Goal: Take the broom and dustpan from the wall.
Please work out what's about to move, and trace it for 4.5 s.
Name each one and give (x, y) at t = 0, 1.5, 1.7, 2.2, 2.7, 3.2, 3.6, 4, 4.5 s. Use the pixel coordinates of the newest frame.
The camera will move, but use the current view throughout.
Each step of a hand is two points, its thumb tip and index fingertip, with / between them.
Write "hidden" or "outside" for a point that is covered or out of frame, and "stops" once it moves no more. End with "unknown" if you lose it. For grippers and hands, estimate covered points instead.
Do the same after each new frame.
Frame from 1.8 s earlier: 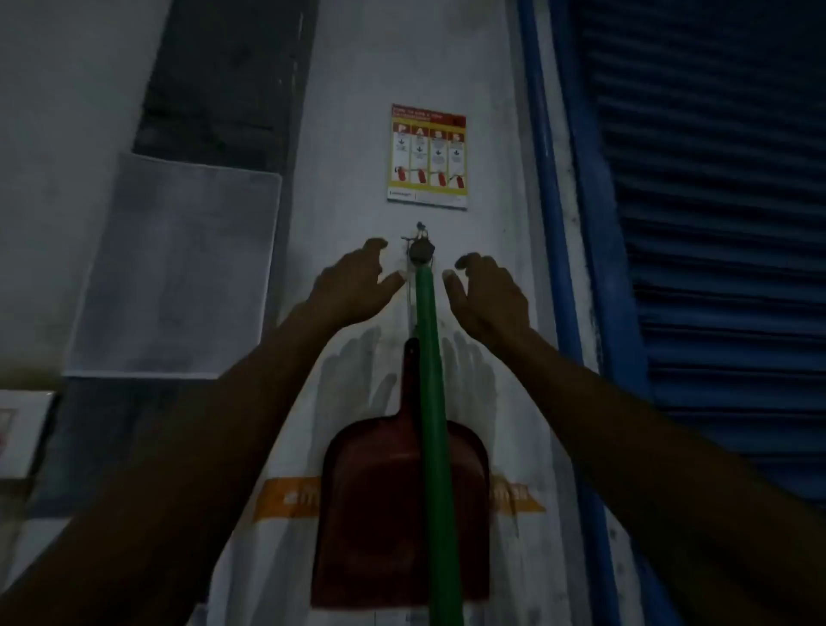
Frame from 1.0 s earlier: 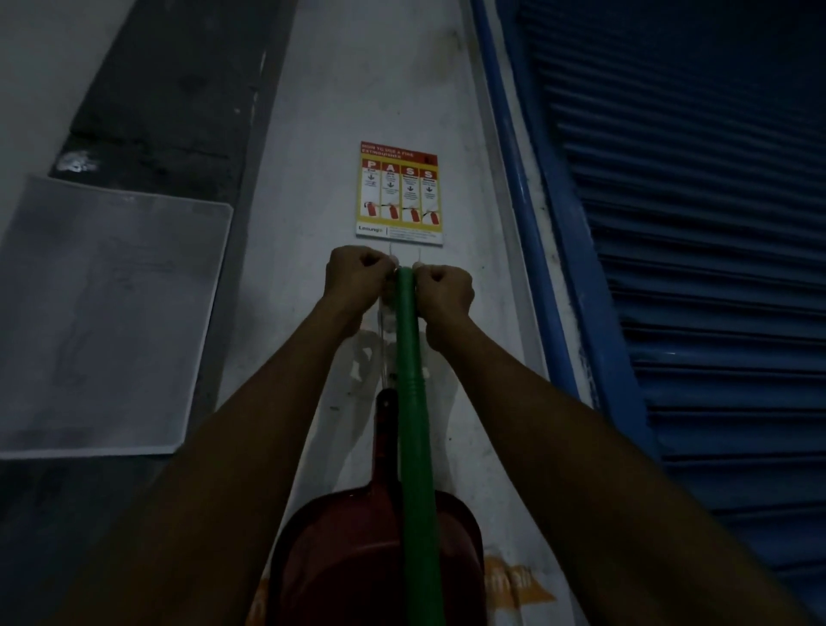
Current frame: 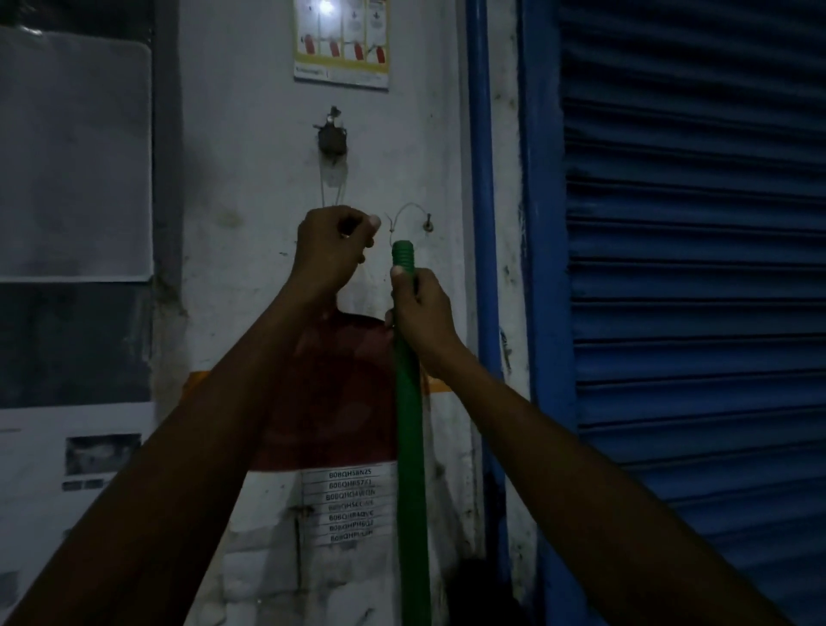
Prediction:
green-handled grass broom: (413, 542) (392, 347) (391, 355) (391, 380) outside outside outside hidden outside
red plastic dustpan: (333, 391) (339, 355) (334, 358) (325, 384) (344, 591) outside outside outside outside
left hand: (374, 215)/(373, 230) (312, 120)/(310, 122) (316, 99)/(315, 105) (323, 127)/(324, 134) (346, 313)/(353, 319) outside outside outside outside
right hand: (396, 265)/(394, 283) (351, 143)/(372, 141) (349, 140)/(369, 139) (349, 160)/(364, 160) (378, 457)/(376, 447) outside outside outside outside

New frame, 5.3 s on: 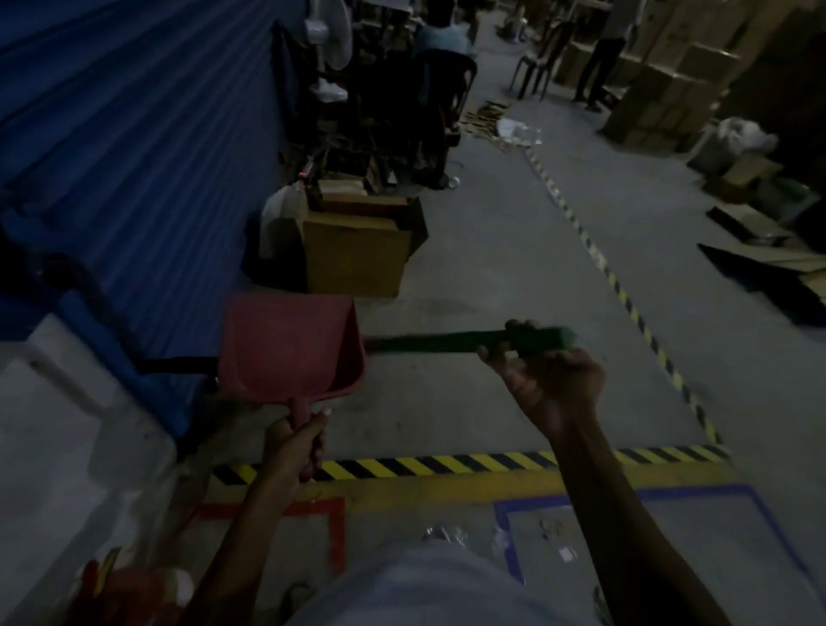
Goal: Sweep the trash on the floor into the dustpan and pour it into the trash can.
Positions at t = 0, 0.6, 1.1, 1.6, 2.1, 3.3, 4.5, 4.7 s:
green-handled grass broom: (394, 345) (495, 342) (579, 337) (521, 485) (454, 543) outside outside outside
red plastic dustpan: (292, 348) (358, 379) (377, 407) (372, 452) (326, 538) (325, 625) outside outside
left hand: (328, 411)/(321, 438) (393, 450)/(384, 466) (409, 486)/(406, 505) (398, 535)/(392, 556) outside outside outside outside
right hand: (543, 354)/(529, 342) (521, 478)/(517, 453) (537, 389)/(541, 399) (518, 526)/(528, 526) (449, 577)/(460, 578) outside outside outside

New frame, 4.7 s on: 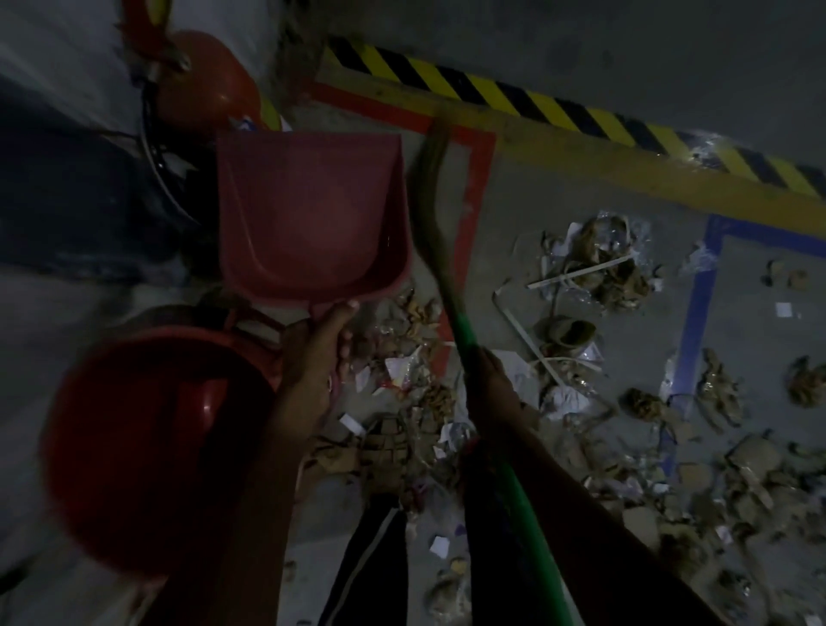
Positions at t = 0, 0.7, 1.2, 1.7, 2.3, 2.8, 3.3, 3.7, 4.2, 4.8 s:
green-handled grass broom: (465, 336) (446, 375) (454, 425) (461, 474) (510, 465) (487, 432) (602, 377) (555, 313) (671, 390) (717, 411)
red plastic dustpan: (315, 219) (213, 233) (278, 304) (273, 342) (251, 363) (336, 324) (418, 230) (457, 166) (510, 234) (603, 255)
pile of cardboard and plastic scraps: (581, 439) (581, 439) (576, 469) (571, 501) (582, 490) (602, 482) (643, 459) (633, 442) (671, 472) (699, 510)
left hand: (354, 303)/(347, 333) (270, 335)/(259, 373) (322, 394)/(311, 429) (324, 420)/(312, 451) (308, 429)/(298, 468) (368, 404)/(354, 437) (429, 333)/(404, 365) (454, 266)/(428, 295) (502, 320)/(480, 343) (583, 336)/(562, 360)
right hand: (469, 371)/(468, 351) (447, 420)/(447, 396) unknown

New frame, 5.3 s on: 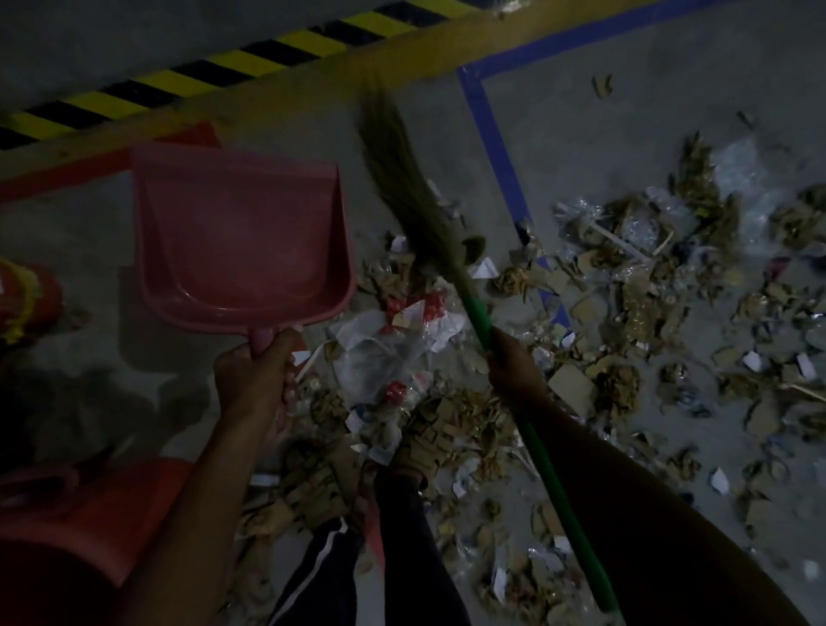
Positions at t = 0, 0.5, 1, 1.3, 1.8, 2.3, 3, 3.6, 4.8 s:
green-handled grass broom: (480, 320) (518, 327) (418, 397) (518, 433) (418, 457) (397, 477) (459, 487) (437, 534) (463, 541)
red plastic dustpan: (243, 241) (204, 255) (118, 305) (123, 360) (92, 453) (125, 507) (133, 536) (186, 547) (238, 535)
pile of cardboard and plastic scraps: (581, 361) (577, 387) (546, 426) (560, 423) (561, 476) (554, 470) (567, 498) (544, 504) (586, 532)
left hand: (295, 321)/(287, 355) (264, 344)/(255, 381) (182, 401)/(165, 448) (196, 439)/(187, 469) (191, 500)/(183, 551) (214, 545)/(209, 595) (223, 570)/(220, 614) (254, 598)/outside (283, 599)/outside
right hand: (490, 352)/(487, 328) (507, 369)/(509, 352) (424, 433)/(423, 416) (512, 473)/(516, 460) (423, 496)/(432, 461) (412, 509)/(407, 484) (464, 527)/(463, 499) (453, 569)/(445, 543) (476, 586)/(479, 550)

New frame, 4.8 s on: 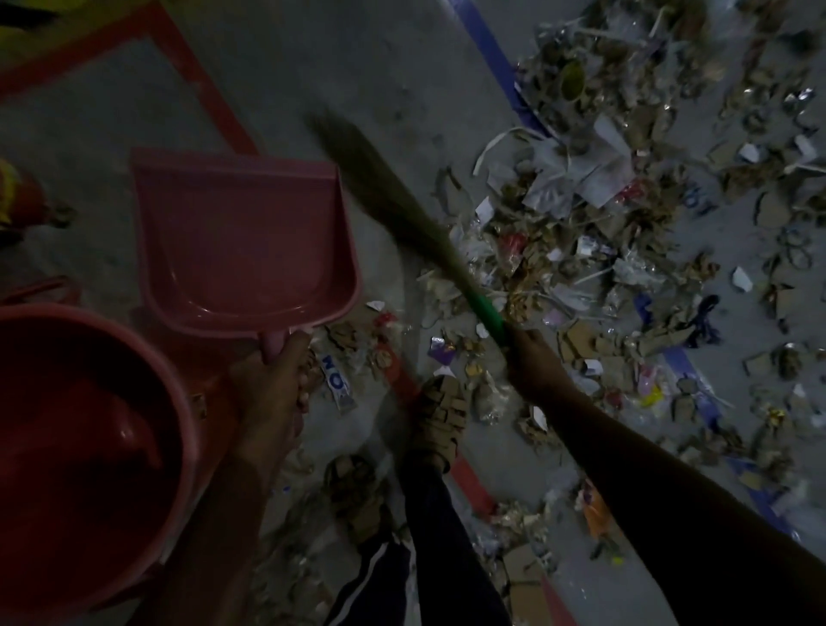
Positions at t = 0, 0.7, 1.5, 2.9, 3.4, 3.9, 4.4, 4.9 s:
green-handled grass broom: (487, 315) (426, 332) (508, 354) hidden (508, 485) (543, 520) outside outside
red plastic dustpan: (244, 244) (121, 234) (34, 380) outside outside outside outside outside
pile of cardboard and plastic scraps: (607, 252) (607, 251) (571, 305) hidden (586, 397) (638, 461) (652, 566) (641, 589)
left hand: (306, 326)/(301, 352) (217, 328)/(206, 350) (177, 445)/(181, 487) outside outside outside outside outside
right hand: (507, 349)/(505, 322) (445, 384)/(437, 355) (528, 413)/(523, 376) unknown

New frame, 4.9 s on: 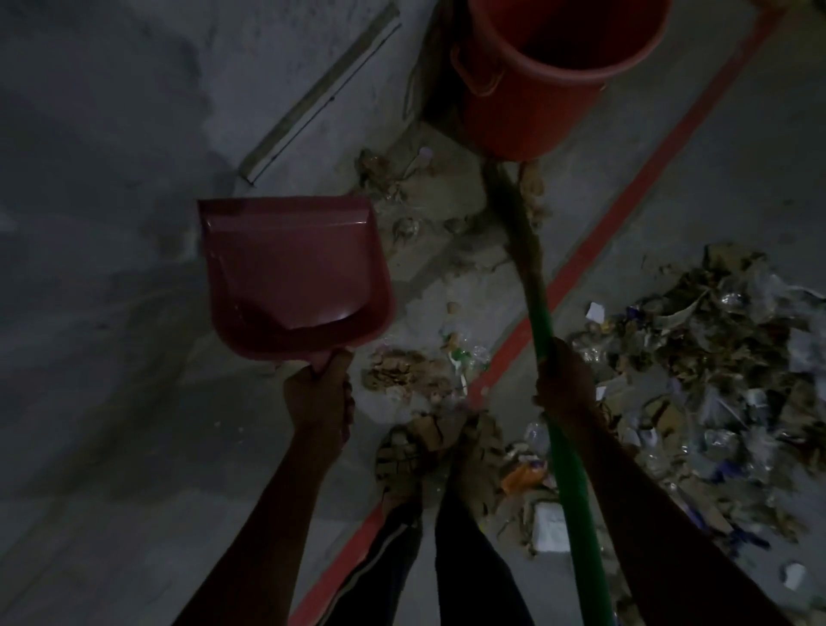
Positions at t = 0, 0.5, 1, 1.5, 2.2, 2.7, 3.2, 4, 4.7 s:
green-handled grass broom: (542, 328) (427, 301) (462, 367) (468, 438) (343, 439) (378, 474) (301, 530) (391, 568) (429, 544)
red plastic dustpan: (297, 279) (267, 293) (254, 336) (216, 383) (99, 411) (74, 418) (63, 555) (178, 550) (177, 506)
pile of cardboard and plastic scraps: (697, 387) (654, 411) (665, 434) (620, 475) (540, 485) (537, 504) (516, 546) (529, 543) (532, 539)
left hand: (349, 346)/(347, 383) (327, 363)/(320, 398) (320, 404)/(313, 444) (270, 454)/(263, 491) (182, 464)/(173, 499) (165, 468)/(166, 501) (164, 583)/outside (234, 612)/outside (227, 568)/(215, 609)
right hand: (548, 362)/(542, 347) (431, 330)/(432, 315) (472, 393)/(467, 381) (480, 485)/(482, 455) (356, 470)/(356, 450) (394, 526)/(393, 495) (315, 569)/(318, 537) outside/(403, 590) (426, 600)/(443, 567)

